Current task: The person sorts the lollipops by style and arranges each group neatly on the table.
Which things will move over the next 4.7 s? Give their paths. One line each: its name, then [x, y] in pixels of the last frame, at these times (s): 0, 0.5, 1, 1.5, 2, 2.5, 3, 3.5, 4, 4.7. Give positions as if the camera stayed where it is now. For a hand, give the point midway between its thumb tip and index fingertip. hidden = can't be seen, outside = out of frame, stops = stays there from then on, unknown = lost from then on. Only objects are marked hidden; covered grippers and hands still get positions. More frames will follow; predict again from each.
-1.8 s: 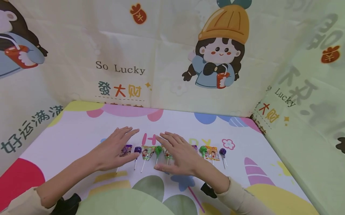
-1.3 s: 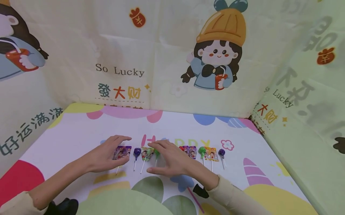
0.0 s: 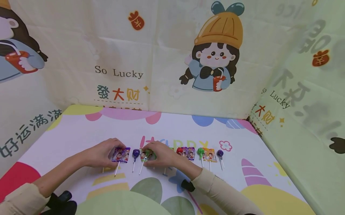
purple flat-packet lollipop: [121, 155] [121, 155] [121, 154] [122, 153] [122, 140] [126, 132] stops
green flat-packet lollipop: [146, 156] [146, 156] [146, 156] [146, 155] [146, 156] [146, 157] [146, 156] [146, 156] [146, 156] [147, 140]
left hand: [121, 160] [121, 159] [121, 159] [122, 157] [121, 143] [125, 134] stops
right hand: [142, 159] [142, 159] [142, 159] [142, 159] [141, 160] [142, 160] [142, 160] [142, 160] [142, 160] [145, 142]

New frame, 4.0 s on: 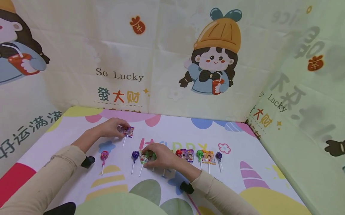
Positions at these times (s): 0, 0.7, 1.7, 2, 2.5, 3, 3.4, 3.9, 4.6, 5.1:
green flat-packet lollipop: [146, 158] [147, 141] [141, 133] stops
right hand: [141, 161] [144, 143] [137, 136] [137, 135] [136, 135] [138, 134] [142, 135] [149, 138] [159, 148] [163, 155]

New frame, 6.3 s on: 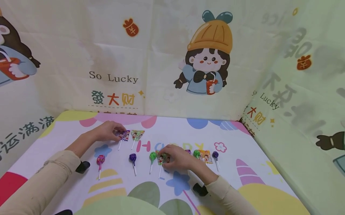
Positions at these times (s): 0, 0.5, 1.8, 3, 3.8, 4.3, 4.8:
green flat-packet lollipop: [164, 158] [164, 158] [165, 154] [153, 136] [150, 135] stops
right hand: [159, 162] [159, 162] [160, 157] [149, 139] stops

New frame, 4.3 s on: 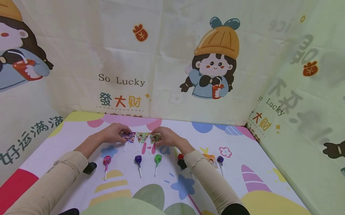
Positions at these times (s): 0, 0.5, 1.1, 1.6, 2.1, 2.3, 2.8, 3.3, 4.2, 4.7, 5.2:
right hand: [151, 140] [154, 140] [157, 144] [162, 149] [171, 152] [174, 153] [180, 155] [188, 159] [189, 164] [188, 163] [190, 158]

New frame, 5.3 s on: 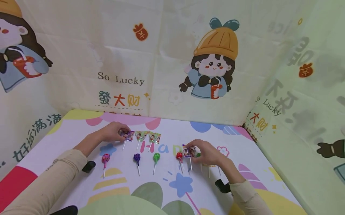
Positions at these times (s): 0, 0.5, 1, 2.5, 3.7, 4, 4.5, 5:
purple flat-packet lollipop: [189, 151] [183, 145] [174, 141] [167, 138] stops
right hand: [189, 155] [183, 148] [173, 145] [165, 142] [168, 145] [171, 148] [175, 151] [181, 149]

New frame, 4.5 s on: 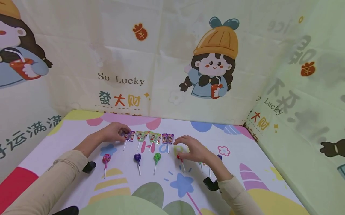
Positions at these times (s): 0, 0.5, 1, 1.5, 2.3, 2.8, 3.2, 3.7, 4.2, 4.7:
right hand: [176, 151] [182, 150] [188, 148] [192, 148] [201, 150] [206, 153] [209, 155] [210, 161] stops

